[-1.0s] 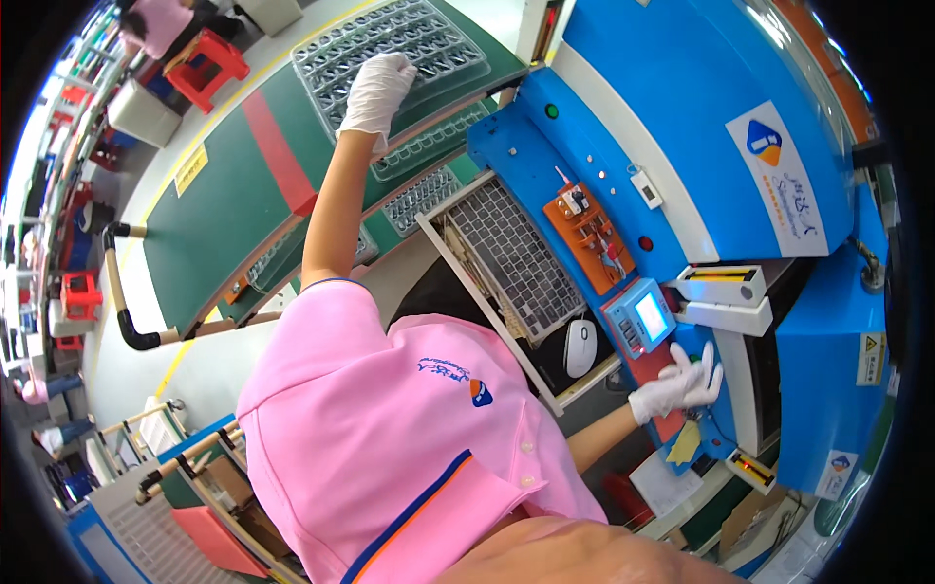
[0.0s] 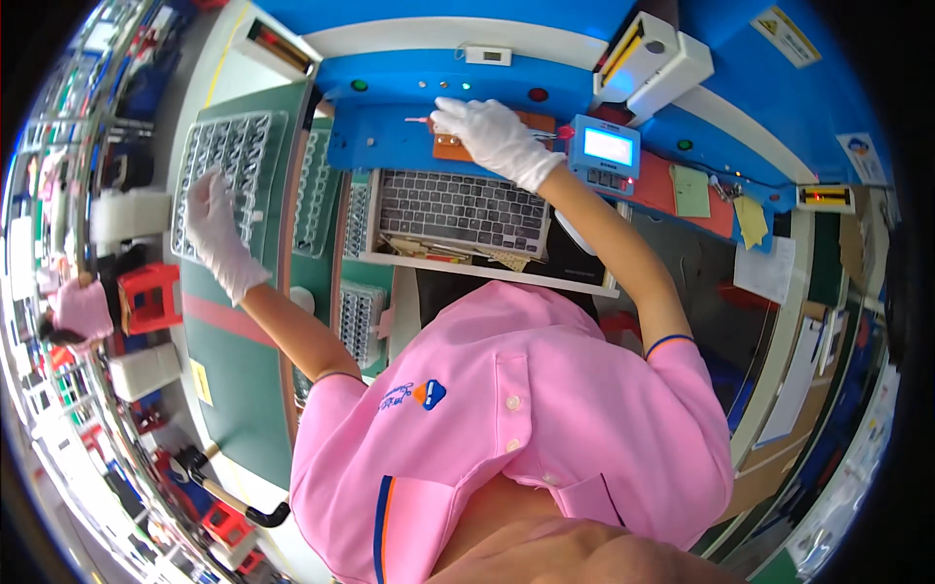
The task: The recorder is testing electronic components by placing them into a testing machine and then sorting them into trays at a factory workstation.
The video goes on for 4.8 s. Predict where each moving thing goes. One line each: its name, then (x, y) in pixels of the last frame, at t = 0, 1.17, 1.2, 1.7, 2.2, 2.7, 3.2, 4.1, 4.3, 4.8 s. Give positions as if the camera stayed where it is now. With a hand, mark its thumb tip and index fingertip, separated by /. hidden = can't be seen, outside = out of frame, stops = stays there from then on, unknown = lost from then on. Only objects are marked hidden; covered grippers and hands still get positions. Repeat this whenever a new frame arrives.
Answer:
small black electronic component: hidden outside outside (418, 91) (411, 91) hidden hidden hidden hidden hidden
left hand: (217, 178)/(218, 170) outside outside (432, 90)/(429, 81) (427, 88)/(422, 85) (257, 145)/(256, 146) (242, 180)/(243, 194) (236, 182)/(239, 186) (256, 171)/(260, 181) (552, 226)/(535, 211)
right hand: (452, 126)/(441, 116) outside outside outside (542, 96)/(548, 82) (563, 115)/(553, 111) (533, 128)/(525, 116) (486, 84)/(486, 27) (476, 55)/(476, 11) (533, 49)/(493, 2)

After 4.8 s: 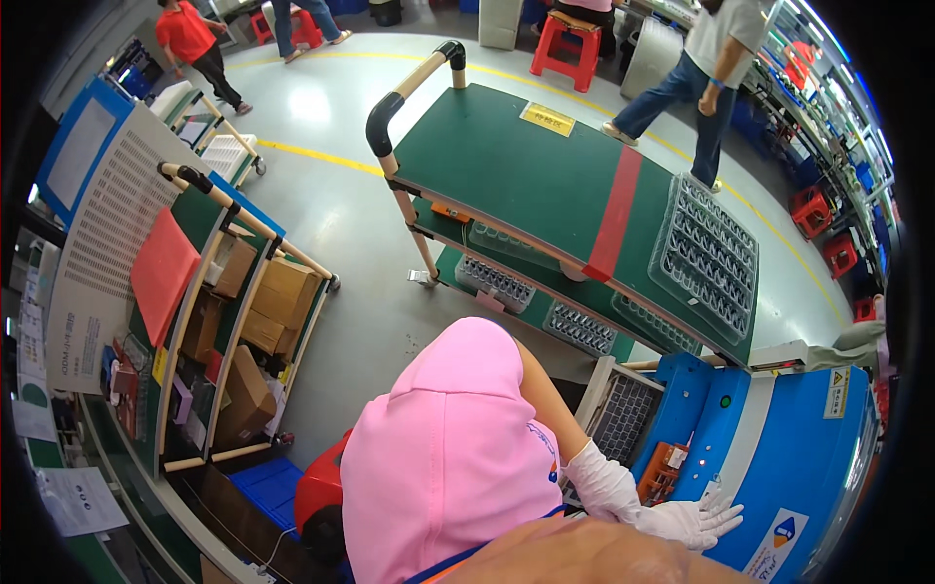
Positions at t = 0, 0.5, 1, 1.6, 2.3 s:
left hand: (619, 532)/(623, 517) (590, 562)/(599, 553) (534, 583)/(544, 578) (542, 578)/(547, 577) (706, 455)/(703, 494)
right hand: (720, 538)/(745, 517) (638, 570)/outside outside outside/(660, 582) outside

